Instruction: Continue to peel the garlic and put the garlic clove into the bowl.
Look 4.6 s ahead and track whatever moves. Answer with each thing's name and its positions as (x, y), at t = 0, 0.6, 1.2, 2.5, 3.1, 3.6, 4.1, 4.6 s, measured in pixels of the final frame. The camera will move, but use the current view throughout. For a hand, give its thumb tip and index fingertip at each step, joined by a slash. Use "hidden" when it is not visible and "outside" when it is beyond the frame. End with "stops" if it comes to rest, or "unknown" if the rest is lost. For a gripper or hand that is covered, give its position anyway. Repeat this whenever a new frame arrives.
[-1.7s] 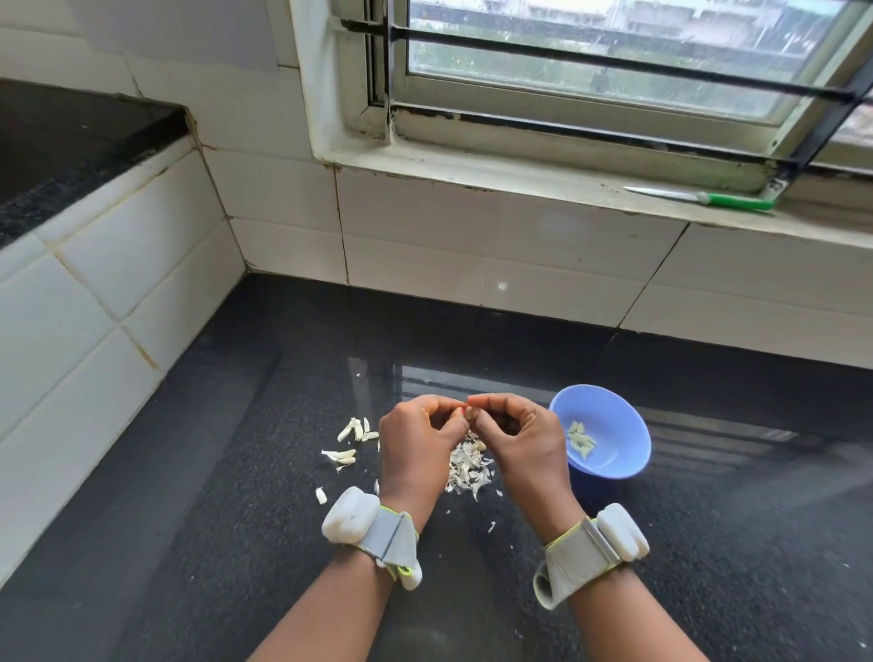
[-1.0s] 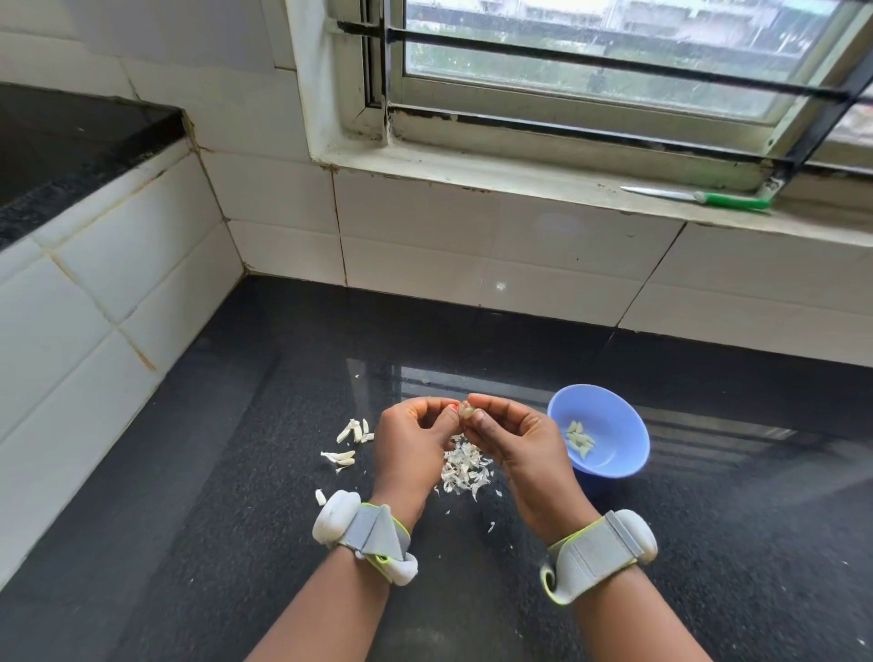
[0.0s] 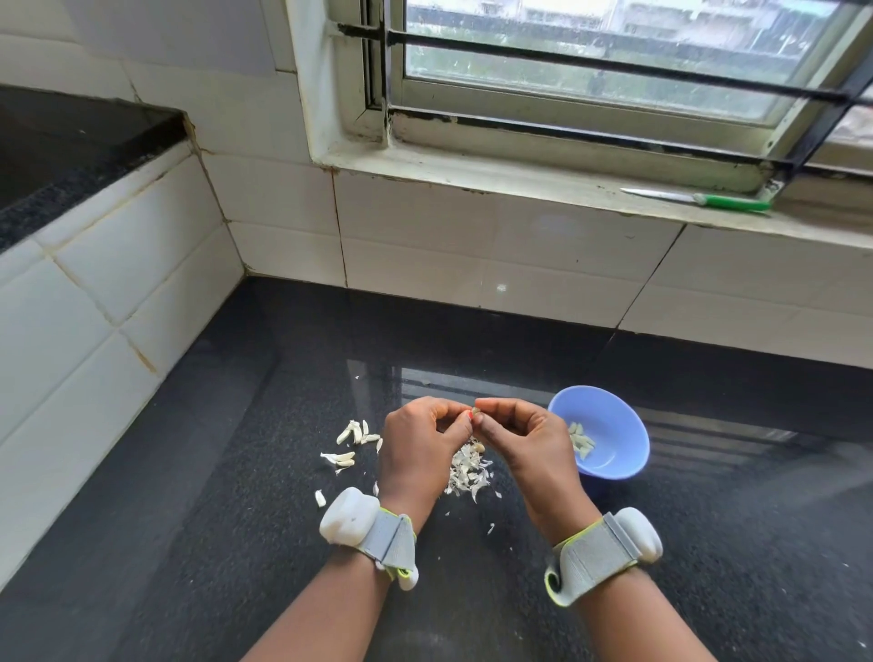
left hand: (470, 412)/(470, 412) (467, 410)/(470, 407) (474, 415)/(479, 408) (463, 413)/(466, 412) (447, 421)/(468, 412) (441, 428)/(458, 421) (463, 413)/(476, 404) (468, 415)/(470, 410)
right hand: (473, 421)/(474, 406) (486, 416)/(476, 401) (490, 416)/(480, 408) (467, 426)/(473, 404) (473, 423)/(475, 398) (492, 413)/(479, 400) (487, 418)/(484, 398) (479, 424)/(484, 398)

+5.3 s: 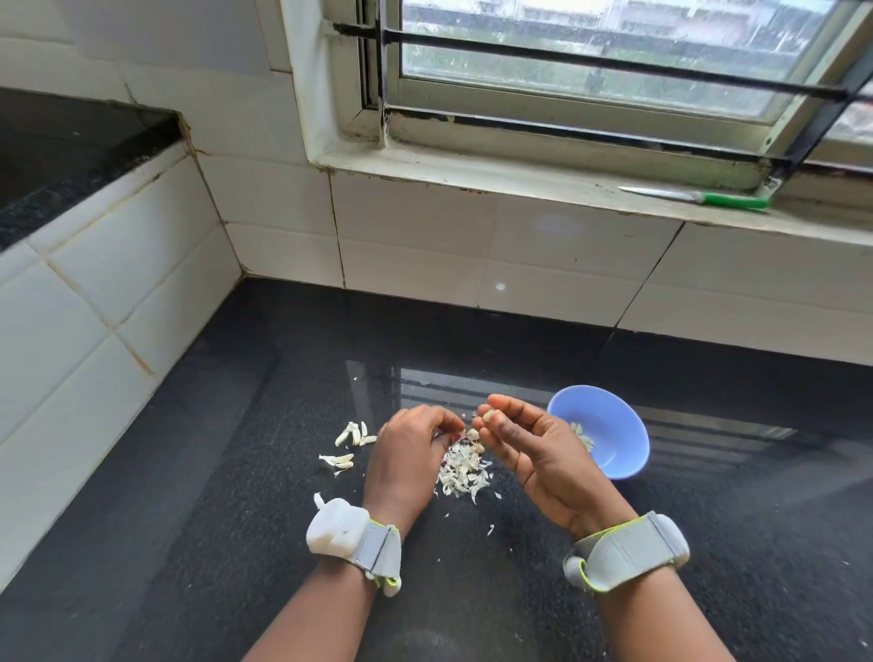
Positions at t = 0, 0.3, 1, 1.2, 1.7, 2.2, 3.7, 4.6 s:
small garlic clove: (488, 415) (490, 411) (474, 436) (483, 422) (570, 420) hidden hidden hidden
slender garlic clove: hidden hidden hidden hidden (414, 473) hidden (338, 441) (427, 434)
left hand: (452, 435)/(462, 429) (466, 428)/(458, 431) (416, 420)/(432, 408) (419, 423)/(428, 422) (349, 429)/(374, 413) (329, 433)/(350, 418) (333, 436)/(338, 435) (426, 442)/(436, 438)
right hand: (495, 422)/(484, 405) (501, 419)/(485, 399) (479, 431)/(466, 435) (486, 419)/(474, 420) (587, 425)/(567, 411) (405, 458)/(396, 454) (341, 436)/(343, 432) (456, 432)/(440, 429)

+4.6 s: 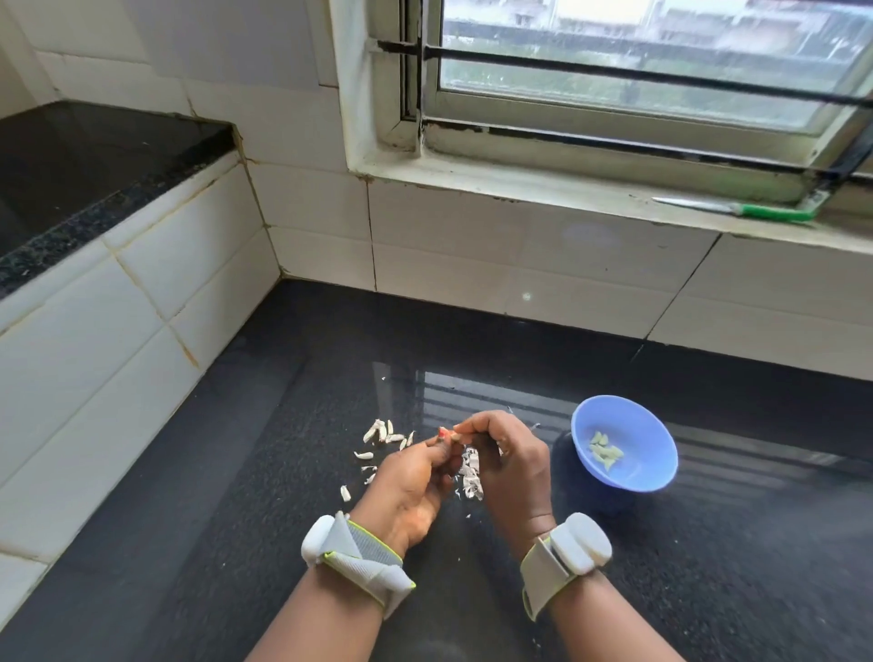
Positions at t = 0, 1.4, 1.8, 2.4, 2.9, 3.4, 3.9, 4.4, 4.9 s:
slender garlic clove: (452, 434) (478, 424) (484, 429) (482, 434) (491, 429) (482, 432) (484, 429) (462, 415) (467, 419)
left hand: (450, 443)/(460, 439) (483, 431)/(478, 423) (488, 435)/(485, 424) (484, 437)/(482, 430) (491, 435)/(488, 425) (485, 434)/(484, 425) (481, 428)/(485, 420) (460, 411)/(472, 409) (466, 420)/(467, 416)
right hand: (480, 434)/(465, 430) (482, 429)/(481, 420) (483, 426)/(480, 440) (482, 433)/(481, 443) (481, 428)/(479, 441) (484, 432)/(482, 441) (483, 425)/(486, 442) (497, 436)/(493, 451) (504, 435)/(490, 430)

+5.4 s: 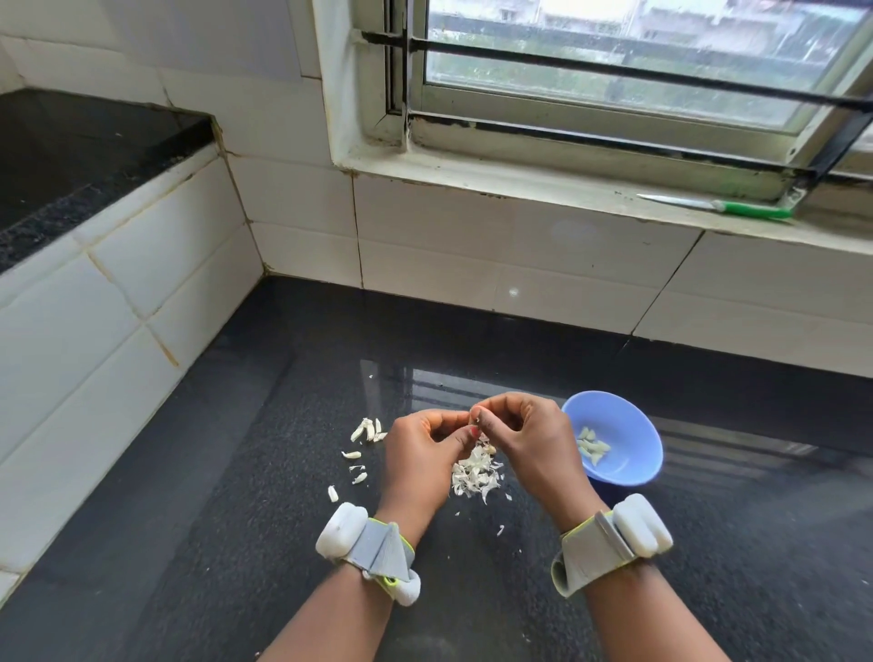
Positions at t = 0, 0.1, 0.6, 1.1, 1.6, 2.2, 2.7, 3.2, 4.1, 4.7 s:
slender garlic clove: (475, 420) (471, 419) (465, 418) (467, 420) (459, 411) (464, 411) (469, 418) stops
left hand: (478, 426)/(479, 418) (476, 423)/(474, 415) (466, 424)/(467, 414) (471, 428)/(469, 420) (463, 418)/(462, 405) (462, 414)/(464, 406) (466, 413)/(466, 428) (472, 423)/(480, 432) (474, 417)/(477, 415) (473, 420)/(474, 425)
right hand: (472, 412)/(471, 417) (471, 413)/(466, 416) (467, 411)/(461, 417) (468, 419)/(467, 427) (478, 417)/(475, 435) (462, 418)/(466, 416) (466, 423)/(468, 422) (475, 424)/(471, 424) (473, 416)/(474, 410) (471, 430)/(472, 412)

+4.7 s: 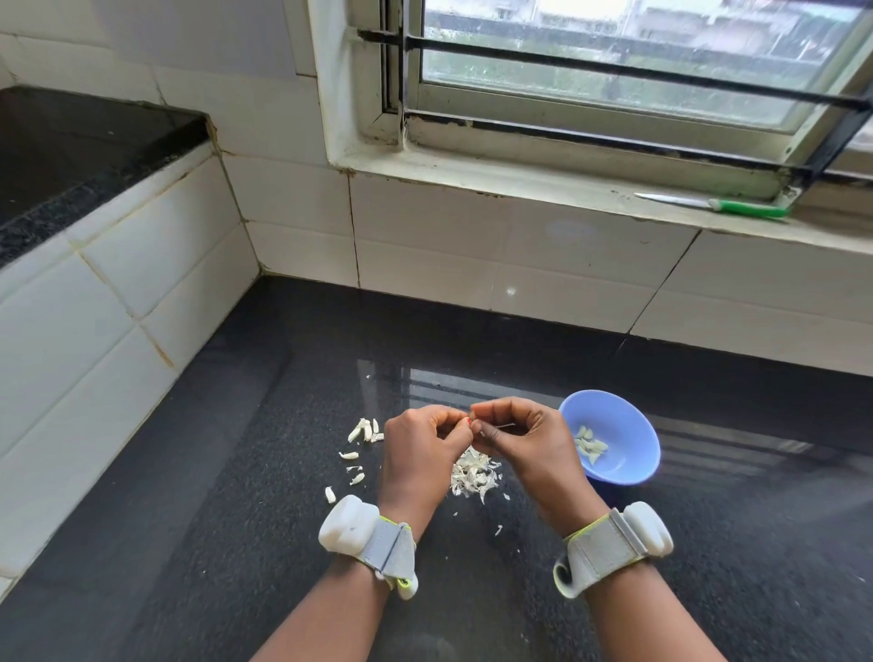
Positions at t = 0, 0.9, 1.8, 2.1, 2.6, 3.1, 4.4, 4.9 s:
right hand: (468, 430)/(470, 412) (487, 417)/(477, 404) (481, 417)/(479, 421) (481, 417)/(475, 419) (488, 415)/(482, 405) (486, 424)/(473, 414) (467, 420)/(466, 412) (477, 422)/(473, 409)

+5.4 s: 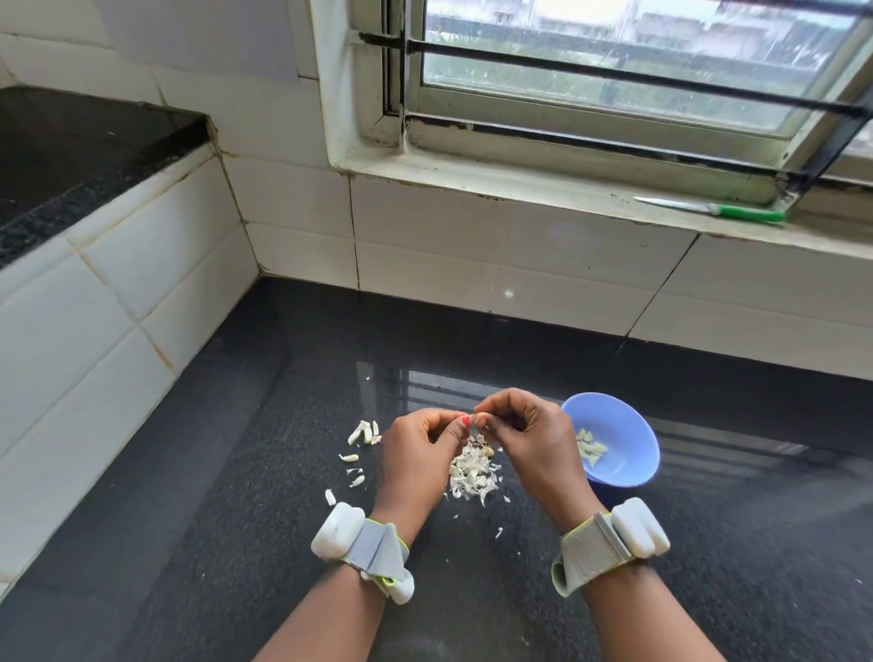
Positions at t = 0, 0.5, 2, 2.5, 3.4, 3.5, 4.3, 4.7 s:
left hand: (467, 419)/(471, 423) (464, 420)/(471, 431) (466, 414)/(468, 422) (451, 420)/(455, 427) (475, 413)/(473, 416) (469, 414)/(469, 419) (474, 411)/(475, 404) (460, 425)/(463, 417)
right hand: (476, 420)/(475, 415) (481, 414)/(471, 414) (472, 421)/(474, 403) (482, 419)/(482, 402) (481, 420)/(492, 393) (478, 421)/(491, 395) (475, 426)/(484, 394) (485, 418)/(498, 387)

